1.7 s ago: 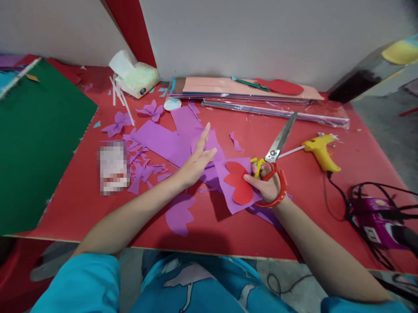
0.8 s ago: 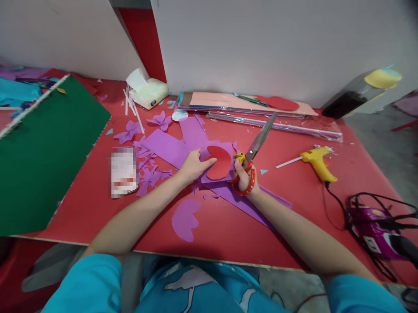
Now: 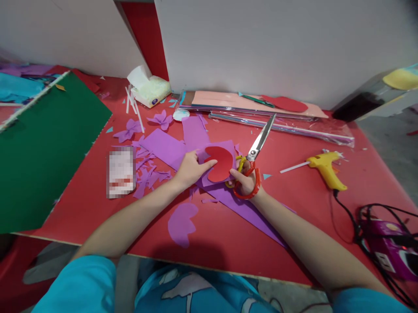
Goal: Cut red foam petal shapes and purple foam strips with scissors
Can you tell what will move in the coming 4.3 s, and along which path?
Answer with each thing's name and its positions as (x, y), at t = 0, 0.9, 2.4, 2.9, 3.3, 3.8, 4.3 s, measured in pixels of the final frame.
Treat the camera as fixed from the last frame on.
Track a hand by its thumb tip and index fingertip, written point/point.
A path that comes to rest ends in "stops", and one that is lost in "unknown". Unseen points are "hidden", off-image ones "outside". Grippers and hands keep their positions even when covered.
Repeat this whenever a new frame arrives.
scissors with red and yellow handles: (252, 157) (250, 159) hidden (233, 180) (232, 183) stops
red scalloped petal template: (220, 163) (220, 169) (206, 159) (194, 141) (198, 146) (200, 147) (201, 147)
folded purple foam piece: (217, 166) (216, 171) (206, 166) (192, 148) (196, 151) (199, 154) (199, 154)
left hand: (218, 161)/(216, 157) (213, 162)/(211, 158) (202, 153)/(198, 154) (188, 137)/(186, 132) (191, 141)/(188, 135) (193, 144)/(191, 138) (193, 144)/(193, 140)

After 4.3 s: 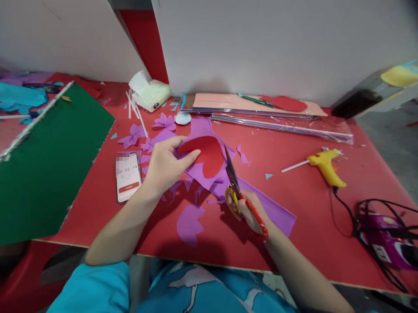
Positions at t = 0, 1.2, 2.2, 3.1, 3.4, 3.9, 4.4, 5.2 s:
scissors with red and yellow handles: (236, 187) (235, 186) hidden (235, 188) (237, 187) (235, 190) (253, 180) hidden
red scalloped petal template: (207, 154) (206, 152) (208, 157) (213, 165) (216, 165) (208, 155) (210, 157) (223, 181)
folded purple foam piece: (206, 160) (205, 159) (206, 163) (211, 171) (213, 171) (207, 161) (208, 163) (221, 184)
left hand: (200, 151)/(199, 147) (198, 150)/(197, 143) (200, 153)/(197, 147) (205, 160)/(202, 153) (206, 160)/(203, 156) (198, 152)/(196, 148) (201, 155)/(199, 149) (219, 174)/(221, 164)

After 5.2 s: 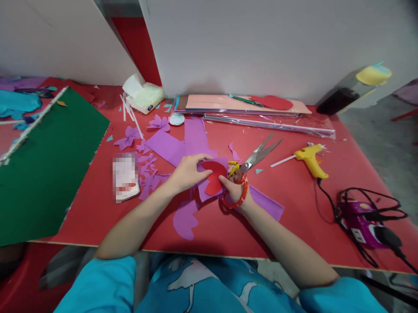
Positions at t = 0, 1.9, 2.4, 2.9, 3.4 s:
scissors with red and yellow handles: hidden hidden (254, 169) (231, 161) (225, 190)
red scalloped petal template: (214, 177) (211, 170) (212, 171) (206, 144) (196, 150)
folded purple foam piece: (212, 180) (205, 173) (207, 174) (203, 152) (194, 157)
left hand: (210, 170)/(212, 162) (208, 172)/(212, 170) (209, 173)/(213, 170) (203, 146)/(206, 140) (193, 152)/(196, 147)

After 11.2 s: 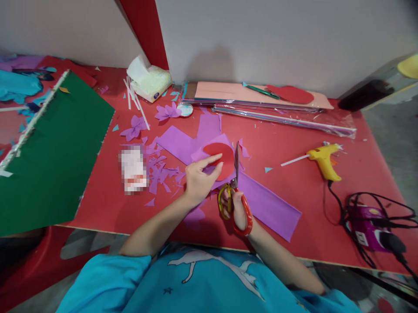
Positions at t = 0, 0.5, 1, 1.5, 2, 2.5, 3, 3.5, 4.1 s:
scissors with red and yellow handles: (234, 184) (234, 184) (233, 181) (232, 181) (238, 180) (240, 180) stops
red scalloped petal template: (222, 160) (221, 159) (220, 159) (217, 151) (229, 155) (230, 157) (232, 158) stops
folded purple foam piece: (216, 161) (215, 161) (213, 161) (210, 157) (222, 157) (223, 158) (225, 160) stops
left hand: (221, 164)/(222, 155) (219, 163)/(219, 151) (217, 163)/(219, 152) (215, 155)/(217, 143) (225, 159)/(228, 147) (227, 160)/(230, 148) (229, 161)/(232, 149) stops
right hand: (238, 190)/(226, 200) (233, 189)/(228, 204) (243, 192)/(224, 189) (244, 196)/(220, 190) (246, 195)/(224, 189) (247, 195)/(224, 191) (248, 196)/(225, 191) (249, 196)/(225, 193) (247, 196)/(227, 194)

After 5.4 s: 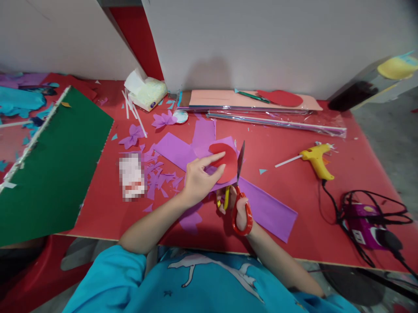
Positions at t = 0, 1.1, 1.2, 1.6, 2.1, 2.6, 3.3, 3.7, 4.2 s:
red scalloped petal template: (226, 162) (227, 163) (227, 163) (226, 163) (226, 163) (220, 159) (216, 160) (219, 162) (225, 163)
folded purple foam piece: (219, 163) (220, 164) (220, 164) (220, 164) (219, 164) (214, 162) (210, 163) (213, 164) (218, 165)
left hand: (222, 165)/(225, 154) (223, 166)/(226, 154) (223, 166)/(226, 155) (223, 166)/(225, 154) (222, 166)/(225, 154) (217, 164)/(221, 152) (210, 165)/(218, 152) (215, 166)/(221, 153) (221, 168)/(226, 154)
right hand: (244, 198)/(221, 192) (246, 197)/(226, 198) (246, 196)/(226, 198) (244, 196)/(227, 200) (240, 191)/(228, 202) (238, 188)/(229, 200) (241, 199)/(219, 191) (239, 201)/(218, 192) (244, 200)/(219, 194)

